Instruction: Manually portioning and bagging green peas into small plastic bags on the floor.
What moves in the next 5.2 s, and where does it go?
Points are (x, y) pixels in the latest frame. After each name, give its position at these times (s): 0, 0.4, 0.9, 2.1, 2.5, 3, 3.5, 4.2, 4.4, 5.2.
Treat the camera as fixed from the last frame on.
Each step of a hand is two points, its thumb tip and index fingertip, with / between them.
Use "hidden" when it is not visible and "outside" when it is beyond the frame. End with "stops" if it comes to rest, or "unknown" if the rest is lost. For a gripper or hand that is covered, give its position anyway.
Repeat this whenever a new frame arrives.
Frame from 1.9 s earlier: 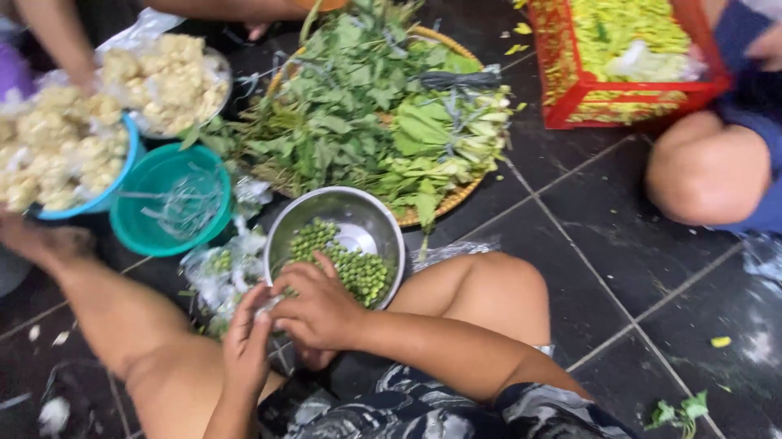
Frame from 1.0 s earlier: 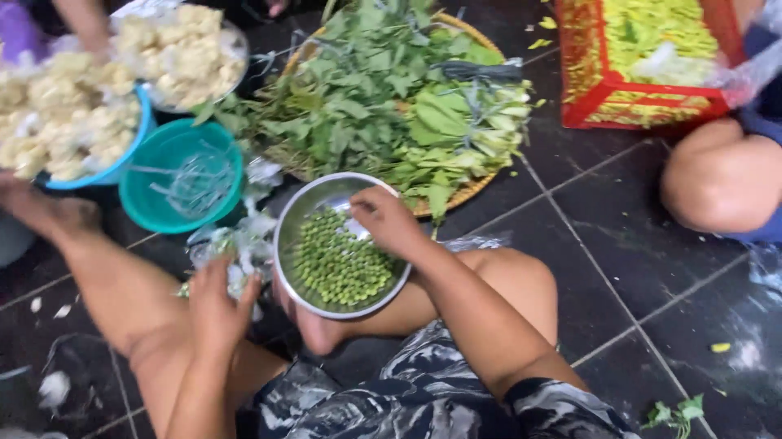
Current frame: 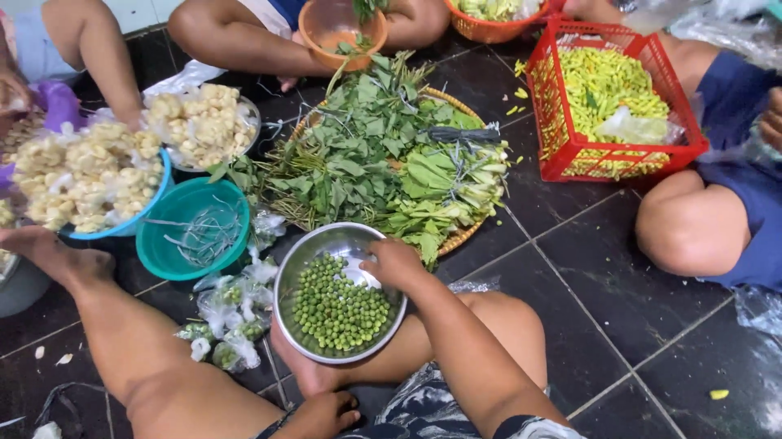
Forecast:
loose green peas: (338, 306) (334, 309) (337, 309) (340, 311) (338, 312) (336, 315) (343, 310) (320, 314) (318, 312) (333, 323)
left hand: (354, 418)/(352, 409) outside outside outside outside outside (342, 341)/(335, 329) (357, 393)/(357, 356) (359, 390)/(359, 356) (331, 309)/(301, 307)
right hand: (366, 266)/(373, 255) (367, 263)/(372, 257) (374, 264)/(375, 257) (377, 266)/(379, 261) (374, 266)/(376, 259) (372, 267)/(376, 260) (366, 268)/(371, 265) (334, 327)/(337, 292) (335, 337)/(333, 303) (347, 311)/(345, 297)

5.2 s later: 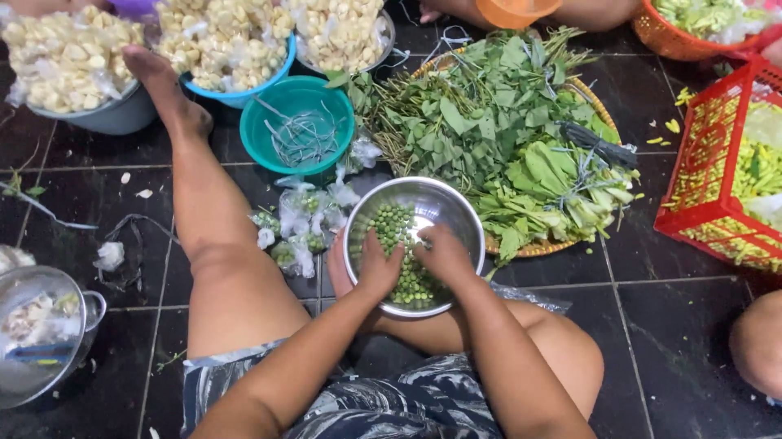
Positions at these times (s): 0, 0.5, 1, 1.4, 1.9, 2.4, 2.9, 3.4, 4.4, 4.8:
loose green peas: (403, 256) (406, 234) (410, 235) (418, 256) (406, 236) (418, 247) (410, 252) (409, 238) (415, 259) (415, 254)
left hand: (403, 243)/(373, 229) (400, 216)/(401, 216) (409, 221)/(409, 225) (410, 229)/(396, 213) (401, 227)/(399, 229) (403, 207)/(407, 205) (399, 228)/(391, 223) (391, 238)/(395, 243) (413, 214)/(398, 203) (409, 219)/(393, 218)
right hand: (417, 251)/(419, 238) (401, 243)/(417, 230) (405, 240)/(406, 229) (429, 244)/(441, 230) (400, 245)/(408, 239) (416, 218)/(420, 209) (418, 247)/(422, 234) (403, 249)/(414, 243) (430, 232)/(433, 222) (419, 235)/(430, 225)

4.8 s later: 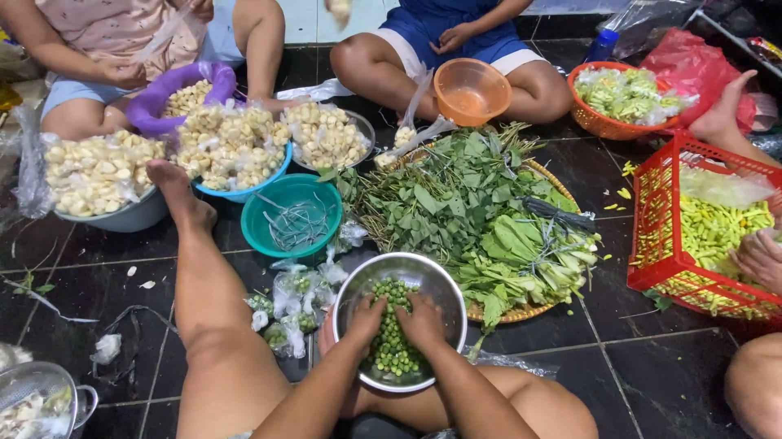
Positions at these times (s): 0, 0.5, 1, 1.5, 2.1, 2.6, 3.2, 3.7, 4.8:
loose green peas: (393, 329) (391, 323) (396, 346) (397, 342) (392, 339) (400, 345) (385, 318) (393, 318) (393, 338)
left hand: (385, 295)/(372, 296) (381, 298)/(386, 293) (400, 281)/(403, 266) (395, 308)/(382, 302) (381, 297)/(387, 296) (396, 288)/(394, 275) (382, 315)/(367, 318) (384, 305)/(392, 297) (384, 298)/(367, 299)
right hand: (394, 309)/(405, 300) (386, 309)/(383, 309) (409, 285)/(399, 286) (406, 308)/(417, 305) (386, 311)/(386, 301) (401, 305)/(398, 296) (387, 327)/(408, 316) (390, 314)/(391, 303) (392, 313)/(403, 307)

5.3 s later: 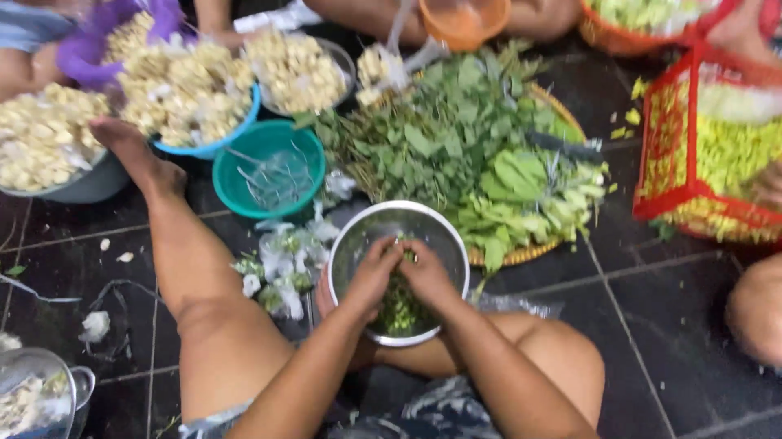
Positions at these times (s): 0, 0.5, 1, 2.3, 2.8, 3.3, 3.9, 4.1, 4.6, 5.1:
loose green peas: (398, 301) (400, 279) (396, 283) (389, 280) stops
small clear plastic bag: hidden hidden (353, 218) (365, 271) (356, 263) (368, 287) (358, 263) (353, 259) (357, 256) (354, 271)
left hand: (398, 243)/(393, 239) (366, 269)/(357, 250) (347, 280)/(330, 264) (346, 295)/(349, 281) (371, 313)/(371, 304) (378, 310)/(368, 293) (366, 294)/(356, 281) (335, 282)/(339, 281) (340, 288)/(337, 280) (361, 326)/(350, 285)
right hand: (397, 263)/(395, 255) (417, 272)/(419, 264) (482, 291)/(491, 287) (377, 319)/(386, 292) (360, 336)/(365, 291) (379, 274)/(374, 266) (375, 275)/(367, 272) (365, 296)/(360, 283) (367, 292)/(370, 277) (370, 315)/(370, 312)

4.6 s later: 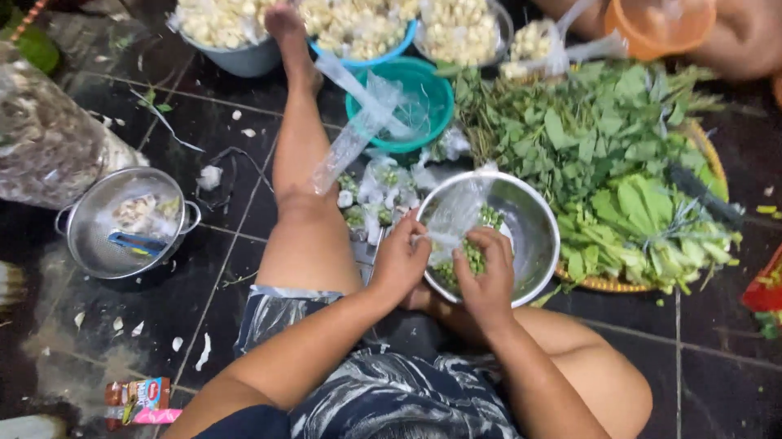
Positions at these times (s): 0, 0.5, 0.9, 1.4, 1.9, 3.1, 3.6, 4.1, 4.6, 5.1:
loose green peas: (470, 249) (470, 249) (470, 265) (480, 245) (471, 248) (478, 232) (472, 260) stops
small clear plastic bag: (451, 223) (445, 235) (420, 250) (465, 275) (490, 257) (472, 248) (475, 257) (471, 252) (499, 235) (524, 253)
left hand: (429, 245)/(427, 237) (439, 286)/(442, 245) (435, 258)/(433, 214) (477, 294)/(481, 240) (498, 278)/(495, 215) (479, 273)/(474, 202) (477, 278)/(483, 214) (474, 272)/(474, 205) (469, 256)/(470, 252) (480, 264)/(479, 264)
right hand: (451, 258)/(458, 246) (443, 282)/(443, 279) (480, 258)/(489, 232) (481, 264)/(485, 249) (487, 242)/(489, 225) (506, 259)/(506, 246) (492, 254)/(487, 239) (484, 251)/(480, 245) (552, 246)/(566, 222) (598, 243)/(593, 233)

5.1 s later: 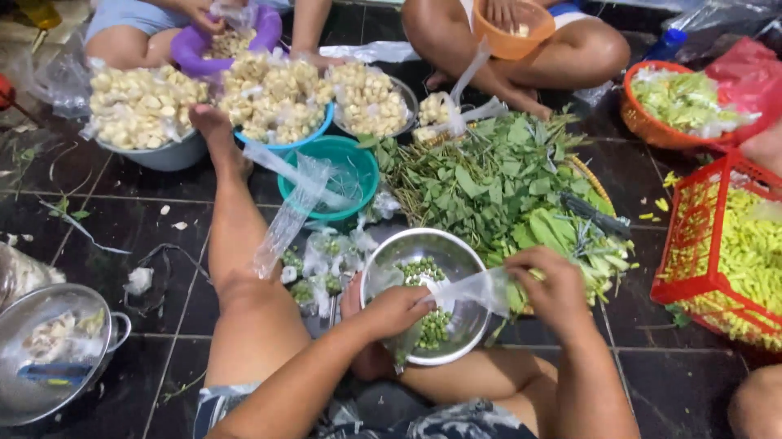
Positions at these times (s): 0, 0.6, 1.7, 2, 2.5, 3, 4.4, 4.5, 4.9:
loose green peas: (426, 310) (426, 310) (426, 310) (426, 310) (426, 310) (426, 310) (400, 301) (403, 305) (409, 317)
small clear plastic bag: (462, 294) (431, 321) (382, 292) (387, 298) (381, 310) (375, 318) (308, 284) stops
small clear plastic bag: (382, 279) (382, 279) (382, 279) (382, 279) (382, 279) (382, 279) (390, 270) (408, 259) (410, 274)
left hand: (425, 310)/(424, 311) (407, 328)/(404, 323) (379, 296)/(384, 286) (383, 303)/(388, 293) (372, 319)/(376, 316) (374, 311)/(375, 312) (375, 295)/(357, 251) (392, 321)/(370, 255) (397, 290)/(393, 284)
right hand: (518, 276)/(512, 268) (481, 335)/(475, 337) (386, 312)/(392, 298) (393, 309)/(397, 302) (389, 314)/(386, 309) (387, 311)/(388, 304) (398, 283)/(396, 270) (418, 272)/(414, 259) (408, 295)/(417, 263)

